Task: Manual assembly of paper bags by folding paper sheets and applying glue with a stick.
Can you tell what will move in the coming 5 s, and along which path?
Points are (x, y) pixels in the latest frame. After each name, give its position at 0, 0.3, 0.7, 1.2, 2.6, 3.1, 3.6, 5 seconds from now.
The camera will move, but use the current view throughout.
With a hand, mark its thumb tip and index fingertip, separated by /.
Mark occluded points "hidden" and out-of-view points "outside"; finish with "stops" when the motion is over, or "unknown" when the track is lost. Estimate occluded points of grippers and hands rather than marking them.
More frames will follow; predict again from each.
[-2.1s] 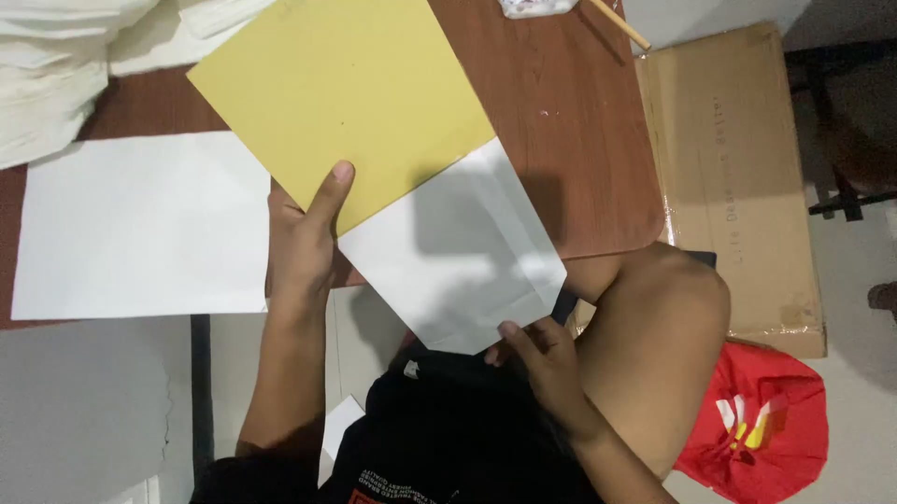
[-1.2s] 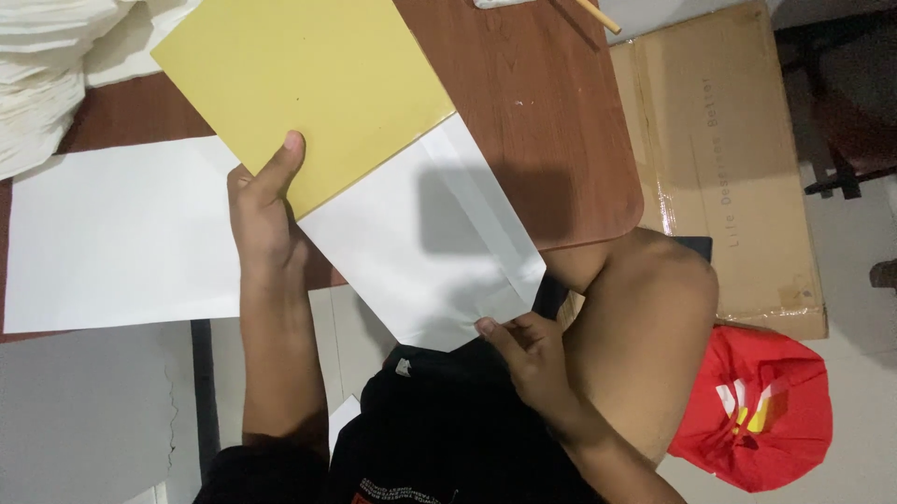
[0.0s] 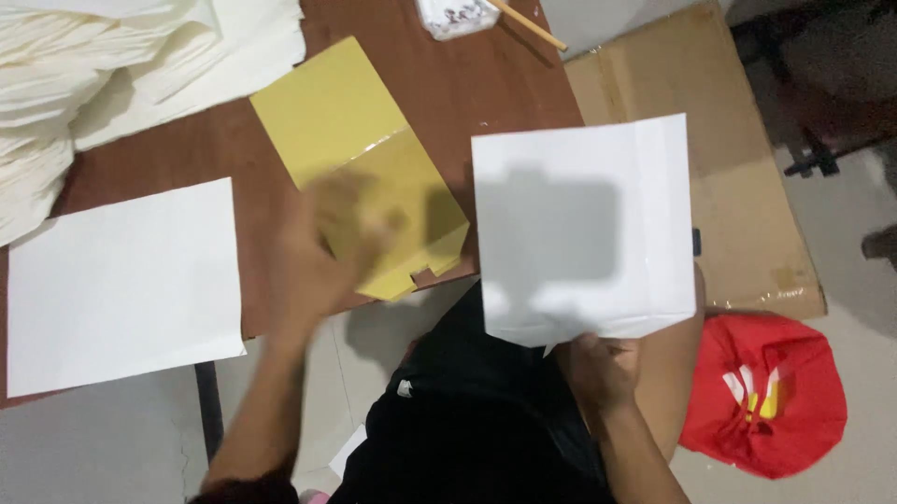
folded white paper bag: (586, 231) (514, 223) (506, 228) (504, 231) outside outside stops
white paper sheet: (126, 286) (126, 286) (126, 286) (126, 286) (126, 286) (126, 286) (126, 286) outside
stack of white paper sheets: (126, 288) (126, 288) (126, 288) (126, 288) (126, 288) (126, 288) (126, 288) (21, 310)
left hand: (382, 232)/(358, 202) (503, 312)/(492, 304) (494, 310)/(482, 288) (475, 292)/(452, 317) outside (51, 55)/(23, 65) (262, 374)/(240, 284) (286, 304)/(256, 280)
right hand: (581, 342)/(588, 298) (540, 334)/(550, 309) (544, 312)/(549, 295) (541, 298)/(541, 297) (590, 283)/(561, 278) (594, 285)/(566, 285) (608, 283)/(588, 287) (605, 273)/(581, 275)

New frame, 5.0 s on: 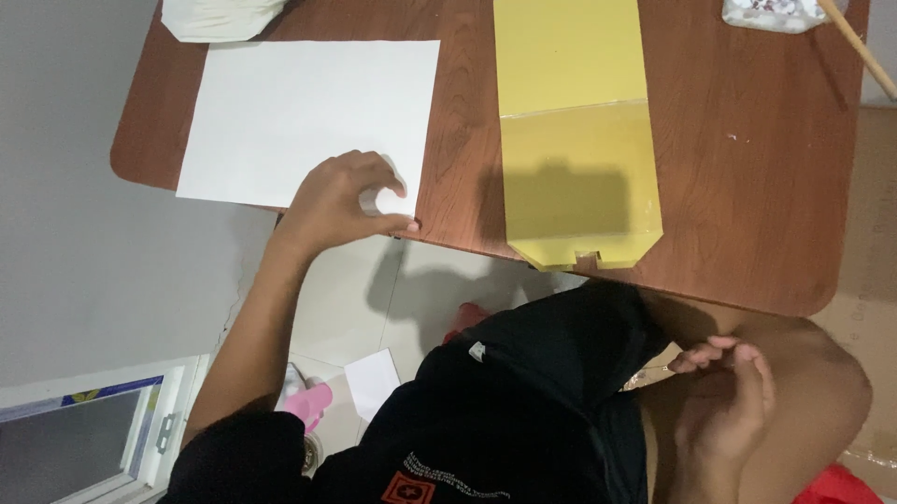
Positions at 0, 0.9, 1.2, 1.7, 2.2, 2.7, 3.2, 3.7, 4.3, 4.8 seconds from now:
yellow cardboard template: (575, 119) (575, 119) (575, 119) (575, 119) (575, 119) (587, 138) (761, 143) (742, 166) (623, 111) (591, 127)
white paper sheet: (308, 123) (310, 117) (312, 115) (322, 80) (313, 115) (280, 52) (448, 153) (496, 192) (508, 183) (516, 173)
left hand: (416, 233)/(397, 198) (384, 199)/(389, 191) (349, 167)/(332, 165) (359, 176)/(320, 147) (345, 153)/(350, 142) (332, 138)/(306, 155) (545, 248)/(542, 232) (578, 238)/(571, 176) (475, 173)/(452, 129) (489, 174)/(468, 130)
right hand: (751, 349)/(718, 339) (745, 352)/(716, 341) (741, 350)/(711, 340) (683, 334)/(665, 327) (581, 281)/(593, 238) (635, 261)/(632, 257) (846, 312)/(830, 299) (774, 395)/(791, 363) (646, 270)/(623, 247) (598, 268)/(599, 242)

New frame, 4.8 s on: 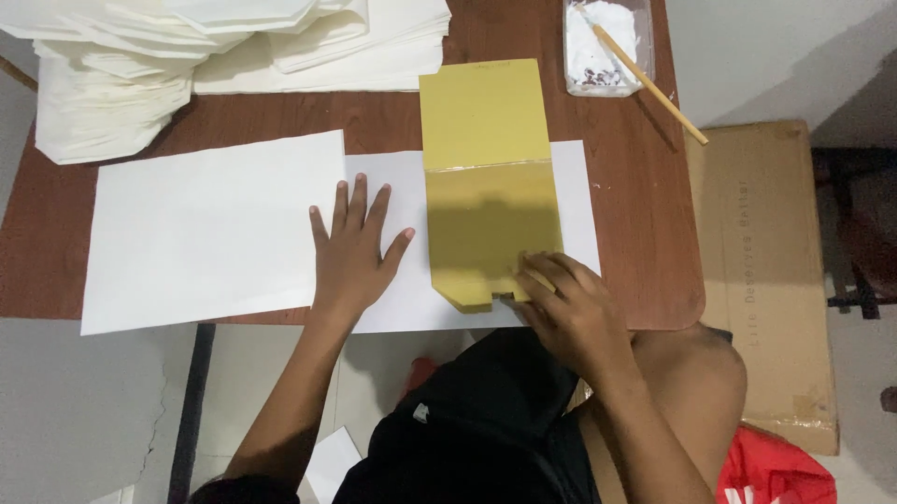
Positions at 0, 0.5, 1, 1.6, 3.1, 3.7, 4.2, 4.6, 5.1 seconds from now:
right hand: (520, 299)/(515, 277) (538, 319)/(537, 286) (534, 311)/(524, 276) (519, 305)/(505, 279) (517, 302)/(497, 276) (518, 305)/(503, 276) (516, 302)/(501, 273) (516, 303)/(502, 273) (524, 309)/(524, 294)

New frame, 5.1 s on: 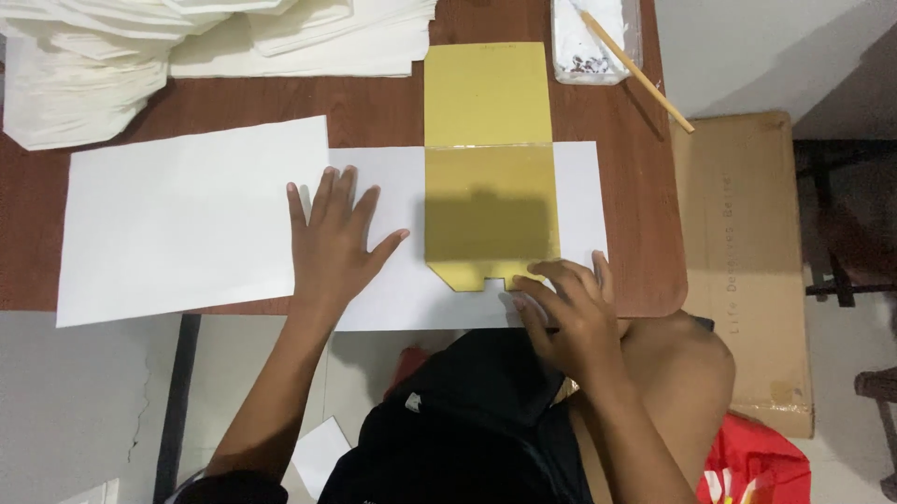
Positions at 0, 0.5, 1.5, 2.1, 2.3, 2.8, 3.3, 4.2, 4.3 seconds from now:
white paper sheet: (415, 248) (418, 246) (489, 220) (496, 224) (492, 240) (499, 248) stops
left hand: (403, 233)/(374, 193) (339, 330)/(367, 363) (512, 321)/(500, 317) (467, 265)/(476, 267) (430, 173)/(443, 146) (448, 181)/(451, 128) stops
right hand: (516, 299)/(515, 284) (519, 312)/(525, 281) (540, 300)/(537, 272) (505, 335)/(512, 292) (502, 348)/(521, 296) (506, 341)/(499, 327) (510, 341)/(502, 329) (519, 338)/(516, 312) (519, 338)/(520, 310)

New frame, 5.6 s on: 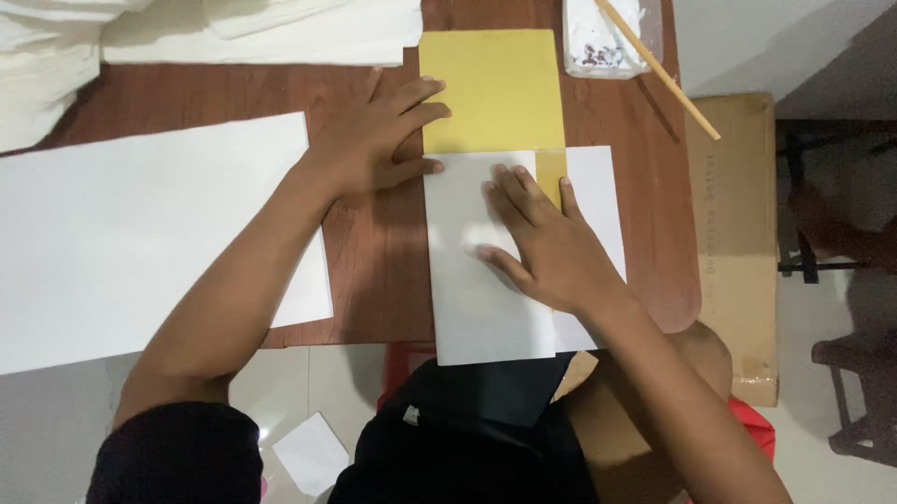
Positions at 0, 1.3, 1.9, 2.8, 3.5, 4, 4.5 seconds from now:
white paper sheet: (491, 249) (491, 212) (489, 230) (502, 232) (507, 220) (509, 227) (503, 229)
left hand: (438, 168)/(443, 114) (462, 216)/(470, 141) (459, 220)/(469, 139) (465, 215)/(470, 141) (465, 204)/(480, 137) (467, 213)/(477, 145) (472, 222)/(474, 144)
right hand: (481, 251)/(493, 186) (443, 371)/(406, 263) (466, 429)/(419, 341) (514, 182)/(518, 134) (593, 170)/(604, 161) (610, 200)/(609, 204) (588, 250)/(611, 241)

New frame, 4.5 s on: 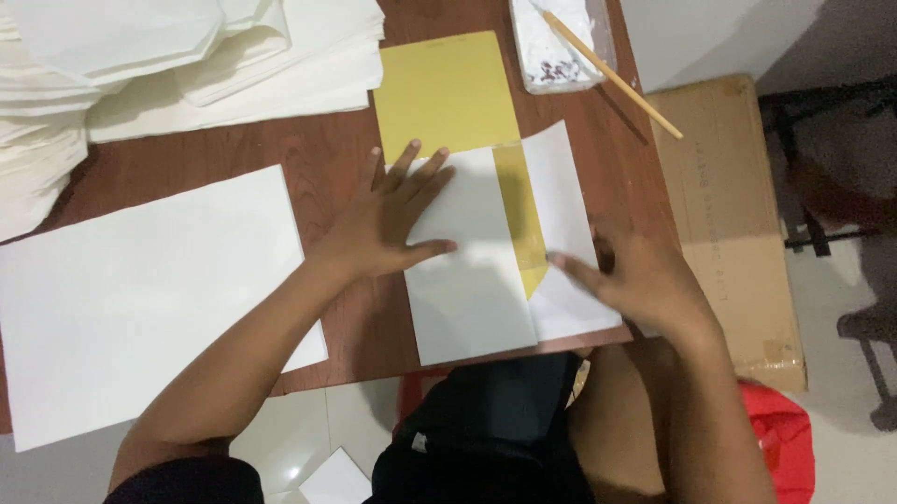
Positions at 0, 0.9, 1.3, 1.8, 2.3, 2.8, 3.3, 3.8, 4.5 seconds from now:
wooden glue stick: (607, 71) (611, 58) (621, 69) (666, 127) (591, 219) (584, 224) (577, 218) (600, 236) (664, 87)
left hand: (454, 246)/(449, 172) (454, 254)/(453, 190) (452, 247)/(453, 191) (449, 239)/(456, 191) (452, 243)/(460, 186) (452, 241)/(459, 184) (455, 248)/(457, 188) (459, 251)/(461, 185) (467, 251)/(470, 185)
right hand: (565, 263)/(591, 251) (657, 116)/(684, 82) (672, 97)/(647, 88) (749, 153)/(707, 127) (667, 250)/(627, 230) (649, 246)/(618, 221) (638, 236)/(605, 222) (662, 252)/(627, 244) (700, 94)/(659, 142)

